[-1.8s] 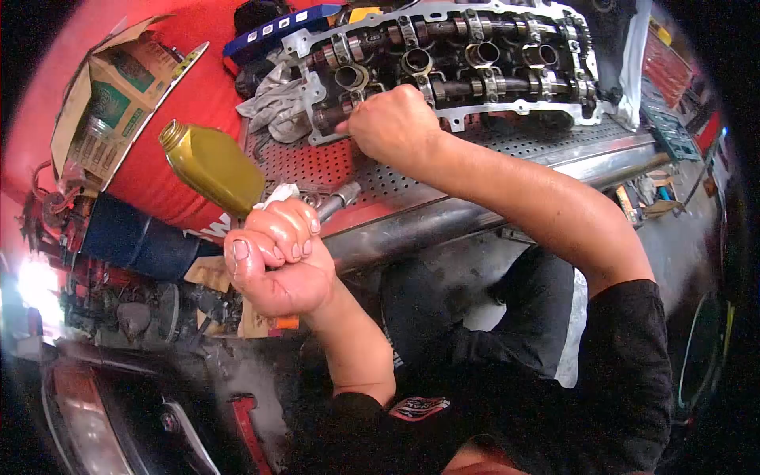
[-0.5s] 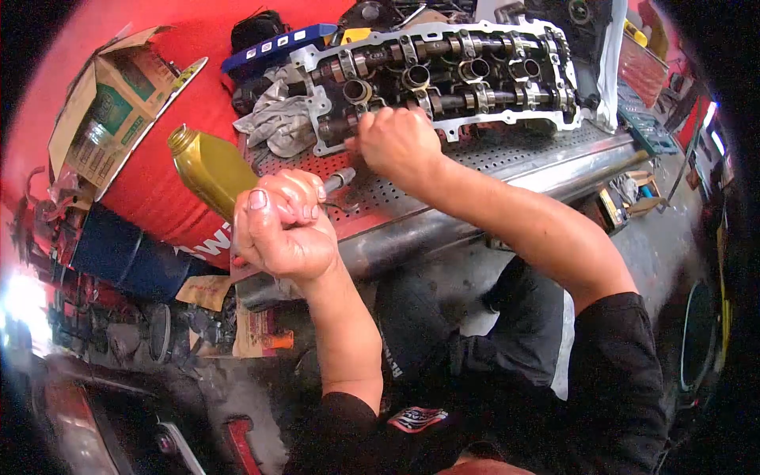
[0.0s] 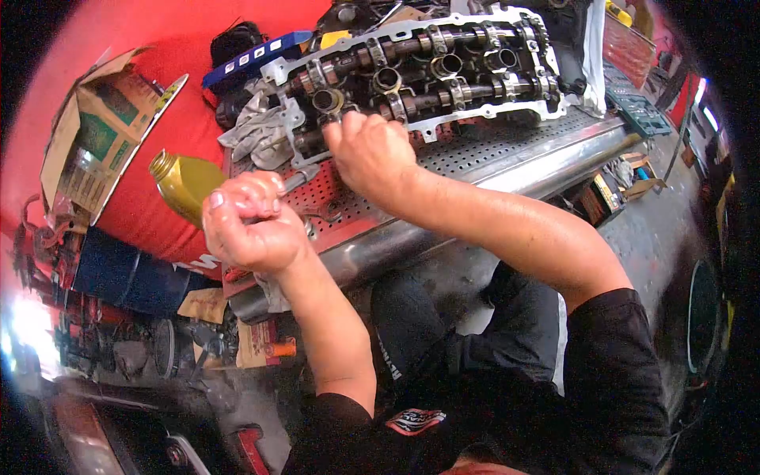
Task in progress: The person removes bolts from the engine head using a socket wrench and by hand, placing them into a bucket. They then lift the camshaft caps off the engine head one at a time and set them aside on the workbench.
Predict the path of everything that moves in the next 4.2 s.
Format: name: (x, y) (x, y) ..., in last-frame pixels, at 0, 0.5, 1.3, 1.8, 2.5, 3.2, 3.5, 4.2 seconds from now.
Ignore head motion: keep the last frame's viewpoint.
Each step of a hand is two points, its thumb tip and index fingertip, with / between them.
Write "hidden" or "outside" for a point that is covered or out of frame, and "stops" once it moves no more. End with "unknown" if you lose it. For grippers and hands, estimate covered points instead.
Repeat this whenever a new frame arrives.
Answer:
steel socket with extension bar: (294, 180) (294, 149) (303, 174) (316, 182) (293, 216) (337, 151) hidden hidden
left hand: (207, 197)/(244, 212) (206, 158)/(243, 176) (219, 187)/(247, 203) (217, 190)/(249, 215) (203, 233)/(241, 251) (271, 132)/(301, 157) (318, 120)/(310, 157) (353, 105)/(340, 153)
right hand: (344, 146)/(353, 137) (340, 150)/(345, 141) (341, 152)/(347, 143) (347, 161)/(348, 152) (532, 92)/(519, 71) (529, 92)/(522, 75) (494, 122)/(489, 94) (344, 154)/(334, 146)

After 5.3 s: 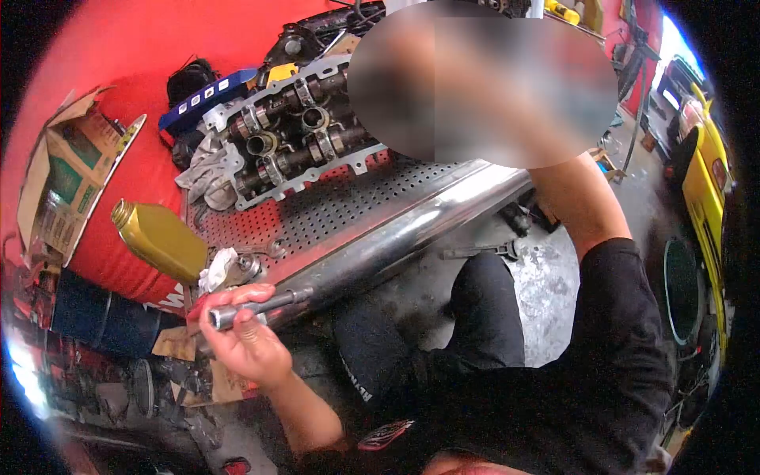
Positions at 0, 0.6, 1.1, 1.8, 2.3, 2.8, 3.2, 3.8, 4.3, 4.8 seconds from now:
steel socket with extension bar: (261, 306) (295, 307) (307, 309) (305, 321) (296, 307) (398, 312) (407, 285) (424, 266) (417, 257) (418, 271)
red-handled ratchet wrench: (241, 270) (241, 270) (241, 270) (241, 270) (241, 270) (241, 271) (203, 237) (325, 301) (360, 302) (356, 311)
left hand: (240, 313)/(223, 290) (284, 308)/(263, 287) (283, 311)/(264, 289) (287, 319)/(270, 297) (307, 304)/(283, 287) (229, 284)/(229, 259) (204, 256)/(193, 245) (316, 282)/(320, 278) (353, 287)/(359, 278) (365, 291)/(365, 297)
right hand: (406, 68)/(396, 54) (394, 69)/(393, 61) (389, 74)/(388, 67) (391, 74)/(388, 63) (368, 164)/(361, 126) (377, 330)/(379, 336) (382, 307)/(381, 314) (395, 287)/(394, 291) (404, 276)/(410, 281) (405, 284)/(424, 288)

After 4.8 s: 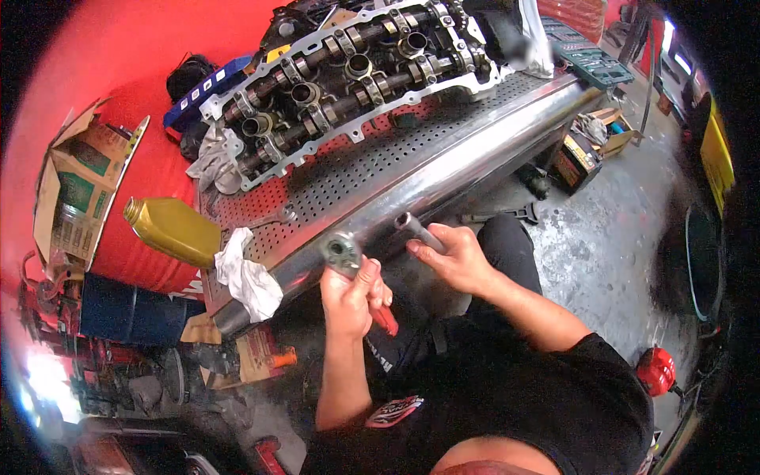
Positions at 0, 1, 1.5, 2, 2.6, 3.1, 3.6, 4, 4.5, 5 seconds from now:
steel socket with extension bar: (423, 235) (408, 251) (413, 270) (362, 257) (268, 168) (247, 208) (240, 202) (242, 199) (216, 185) (233, 164)
red-handled ratchet wrench: (359, 278) (385, 300) (379, 312) (340, 301) (267, 256) (240, 223) (251, 241) (231, 216) (243, 230) (261, 226)
left hand: (366, 257)/(368, 264) (354, 268)/(395, 272) (359, 284)/(396, 290) (371, 293)/(343, 256) (255, 225)/(225, 213) (253, 221)/(244, 191) (259, 218)/(234, 190) (250, 214)/(233, 187) (236, 190)/(213, 170) (244, 166)/(220, 150)
right hand: (410, 249)/(431, 252) (411, 268)/(438, 245) (410, 289)/(430, 260) (368, 268)/(384, 238) (243, 235)/(225, 212) (256, 209)/(242, 193) (248, 205)/(243, 188) (248, 207)/(243, 186) (231, 188)/(226, 174) (232, 177)/(227, 161)

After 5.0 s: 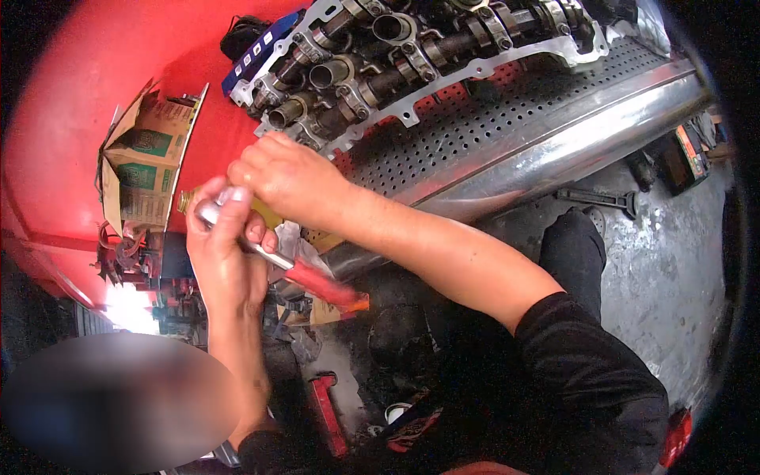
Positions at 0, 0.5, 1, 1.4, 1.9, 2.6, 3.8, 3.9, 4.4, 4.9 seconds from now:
steel socket with extension bar: (246, 184) (258, 162) hidden hidden hidden hidden hidden hidden (275, 231) (275, 231)
red-handled ratchet wrench: (275, 256) (247, 225) (237, 143) (295, 202) (295, 206) (292, 198) (320, 225) (316, 215) (337, 193) (335, 196)
gold plastic oil bottle: (218, 212) (218, 212) (218, 212) (218, 212) (218, 212) (218, 212) (218, 212) (218, 212) (218, 212) (232, 201)
left hand: (249, 196)/(226, 175) (259, 198)/(226, 178) (165, 180)/(187, 175) (174, 179)/(200, 177) (177, 185)/(204, 176) (197, 208)/(214, 201) (254, 239)/(259, 239) (263, 226)/(267, 228) (305, 207)/(302, 216) (222, 187)/(191, 197)
right hand: (253, 190)/(244, 175) (279, 269)/(284, 218) (247, 199)/(264, 139) (314, 275)/(327, 241) (333, 263)/(337, 241) (342, 235)/(319, 194) outside (554, 6)/outside (538, 25)/(511, 10) (550, 22)/outside

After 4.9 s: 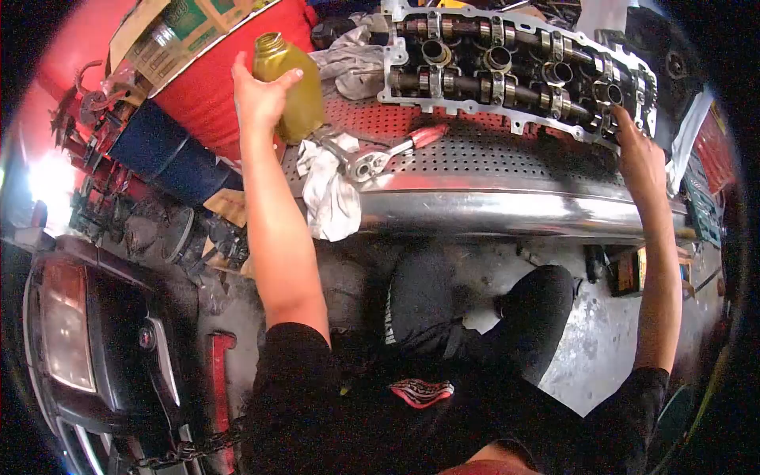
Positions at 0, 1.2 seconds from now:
gold plastic oil bottle: (291, 90) (358, 54)
left hand: (296, 69)/(248, 58) (462, 90)/(463, 73)

